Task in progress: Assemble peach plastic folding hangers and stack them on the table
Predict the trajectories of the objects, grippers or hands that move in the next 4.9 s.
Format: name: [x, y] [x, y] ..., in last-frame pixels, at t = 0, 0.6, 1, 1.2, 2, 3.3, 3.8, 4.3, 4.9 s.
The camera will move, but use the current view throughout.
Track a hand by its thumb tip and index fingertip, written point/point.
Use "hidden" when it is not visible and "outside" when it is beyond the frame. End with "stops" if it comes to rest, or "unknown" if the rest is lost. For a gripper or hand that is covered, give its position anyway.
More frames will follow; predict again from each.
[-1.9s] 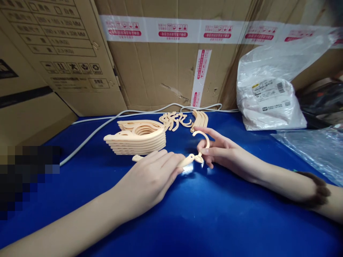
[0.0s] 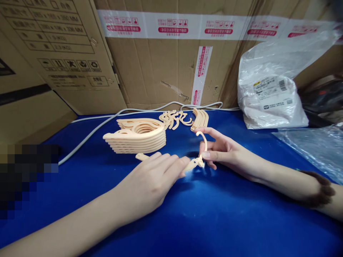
peach plastic hanger hook: [205, 141] [206, 142] [207, 142] [207, 143] [209, 145] [212, 143] [212, 141] [203, 147] [189, 143]
peach plastic hanger arm: [174, 168] [170, 168] [170, 168] [171, 168] [174, 171] [169, 168] [175, 181] [175, 194] [165, 190]
peach plastic hanger arm: [206, 118] [206, 118] [206, 118] [206, 118] [206, 118] [209, 118] [217, 124] [224, 135] [214, 143]
left hand: [180, 172]/[189, 167] [180, 173]/[187, 165] [183, 175]/[187, 166] [184, 174]/[188, 166] [184, 176]/[192, 167] [183, 174]/[191, 162] [183, 184]/[200, 172] [199, 178]/[191, 183] [191, 168]/[191, 171]
right hand: [202, 155]/[193, 133] [200, 155]/[193, 134] [199, 156]/[193, 136] [199, 157]/[193, 136] [204, 157]/[192, 139] [211, 131]/[205, 125] [213, 130]/[213, 121] [217, 130]/[227, 136] [218, 141]/[221, 146]

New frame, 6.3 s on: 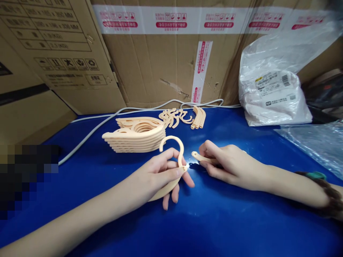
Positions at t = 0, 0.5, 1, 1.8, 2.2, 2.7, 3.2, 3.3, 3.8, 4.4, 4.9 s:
peach plastic hanger hook: [180, 143] [190, 144] [189, 143] [184, 145] [192, 144] [189, 144] [186, 144] [186, 144] [189, 147] [187, 144] [191, 147]
peach plastic hanger arm: [163, 191] [164, 192] [163, 192] [164, 193] [163, 194] [157, 194] [157, 195] [156, 196] [160, 199] [161, 196] [163, 200]
peach plastic hanger arm: [210, 161] [211, 162] [213, 173] [213, 174] [213, 174] [212, 172] [212, 171] [212, 170] [212, 176] [212, 176] [213, 172]
left hand: [190, 168]/[185, 168] [191, 171]/[193, 171] [189, 168]/[193, 170] [193, 172]/[189, 174] [190, 167]/[195, 174] [189, 163]/[195, 166] [189, 163]/[193, 168] [189, 165]/[194, 169] [192, 169]/[196, 176] [194, 169]/[191, 177] [194, 172]/[192, 182]
right hand: [203, 164]/[205, 163] [206, 167]/[205, 165] [206, 178]/[199, 172] [204, 180]/[196, 175] [203, 181]/[198, 177] [199, 179]/[197, 173] [198, 177]/[204, 177] [198, 176]/[204, 177] [198, 184]/[200, 181] [198, 186]/[195, 180] [202, 180]/[200, 176]

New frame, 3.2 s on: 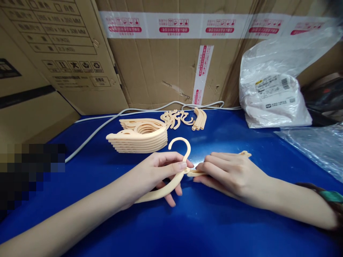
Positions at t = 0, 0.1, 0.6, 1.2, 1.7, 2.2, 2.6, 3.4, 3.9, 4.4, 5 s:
peach plastic hanger hook: [188, 144] [188, 145] [191, 147] [189, 145] [192, 147] [190, 147] [191, 148] [192, 148] [193, 150] [195, 151] [201, 151]
peach plastic hanger arm: [159, 193] [159, 194] [162, 197] [163, 194] [165, 198] [161, 198] [161, 198] [167, 195] [170, 195] [172, 195] [160, 178]
peach plastic hanger arm: [213, 171] [213, 170] [213, 176] [213, 176] [214, 172] [213, 175] [212, 176] [213, 179] [214, 180] [214, 180] [218, 179]
left hand: [191, 163]/[194, 168] [191, 165]/[195, 169] [193, 168]/[197, 176] [195, 168]/[192, 176] [195, 171]/[193, 181] [194, 167]/[199, 171] [191, 169]/[198, 172] [199, 169]/[197, 185] [199, 170]/[199, 187] [196, 173]/[196, 191] [195, 188]/[186, 183]
right hand: [199, 176]/[205, 177] [199, 175]/[205, 177] [199, 183]/[201, 181] [199, 185]/[196, 179] [203, 180]/[201, 176] [199, 184]/[206, 181] [198, 185]/[206, 182] [201, 185]/[212, 187] [201, 186]/[211, 189] [200, 188]/[204, 190] [207, 187]/[214, 192]

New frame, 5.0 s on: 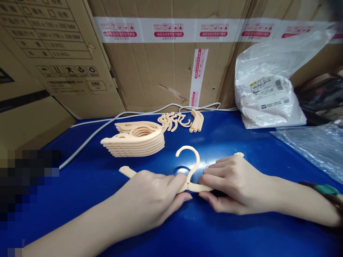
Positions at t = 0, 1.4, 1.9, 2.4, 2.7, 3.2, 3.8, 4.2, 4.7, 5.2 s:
peach plastic hanger hook: [197, 154] [187, 152] [190, 154] [187, 152] [191, 155] [186, 153] [190, 156] [188, 155] [187, 153] [194, 145]
peach plastic hanger arm: [155, 184] [151, 182] [151, 183] [149, 180] [152, 185] [148, 183] [151, 188] [155, 192] [164, 194] [189, 188]
peach plastic hanger arm: [214, 183] [206, 162] [201, 160] [208, 166] [199, 160] [202, 161] [199, 160] [196, 159] [196, 154] [201, 140]
left hand: [190, 194]/[182, 187] [179, 183]/[171, 188] [184, 186]/[172, 189] [182, 184]/[170, 190] [186, 190]/[176, 192] [183, 185]/[171, 192] [186, 191]/[177, 195] [188, 197]/[174, 204] [192, 201]/[179, 198] [187, 191]/[183, 186]
right hand: [203, 192]/[211, 196] [204, 182]/[196, 173] [202, 178]/[200, 176] [202, 180]/[202, 178] [202, 176]/[199, 172] [202, 181]/[200, 176] [202, 181]/[194, 173] [202, 185]/[191, 173] [201, 180]/[196, 173] [207, 155]/[207, 158]

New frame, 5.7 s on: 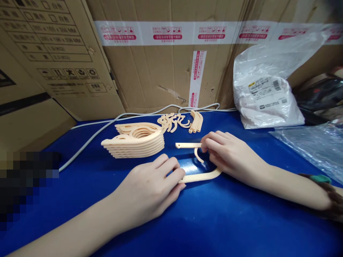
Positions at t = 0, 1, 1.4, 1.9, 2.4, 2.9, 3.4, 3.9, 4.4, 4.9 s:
small peach hanger end piece: hidden hidden hidden hidden hidden hidden hidden hidden [177, 114] [197, 110]
left hand: [183, 182]/[182, 180] [180, 176]/[183, 173] [180, 175]/[180, 174] [174, 175]/[167, 188] [171, 180]/[165, 192] [169, 175]/[177, 177] [172, 177]/[179, 176] [170, 180]/[176, 180] [168, 179]/[179, 175] [171, 172]/[186, 159]
right hand: [211, 150]/[206, 155] [212, 150]/[205, 155] [210, 150]/[206, 156] [191, 126]/[191, 128] [176, 121]/[176, 120] [172, 112]/[171, 114] [175, 112]/[172, 114] [173, 114]/[173, 116] [173, 111]/[175, 113] [203, 104]/[206, 105]

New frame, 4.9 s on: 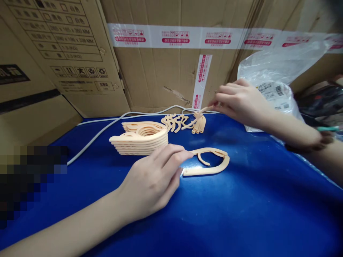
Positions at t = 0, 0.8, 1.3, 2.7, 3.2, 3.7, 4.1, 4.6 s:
peach plastic hanger hook: [199, 156] [200, 156] [200, 154] [204, 150] [201, 148] [200, 147] [201, 145] [202, 145]
peach plastic hanger arm: [203, 150] [204, 150] [202, 150] [207, 143] [206, 140] [205, 139] [206, 137] [206, 136]
small peach hanger end piece: [203, 111] [187, 182] [185, 173] [177, 164] [177, 165] [177, 165] [178, 164] [179, 167]
left hand: [178, 168]/[194, 156] [199, 193]/[182, 185] [189, 179]/[179, 183] [178, 167]/[173, 176] [177, 168]/[174, 176] [178, 168]/[172, 177] [178, 168]/[174, 177] [181, 172]/[175, 182]
right hand: [209, 106]/[211, 107] [206, 177]/[205, 182] [200, 171]/[197, 170] [201, 175]/[199, 171] [200, 175]/[198, 173] [200, 172]/[188, 167] stops

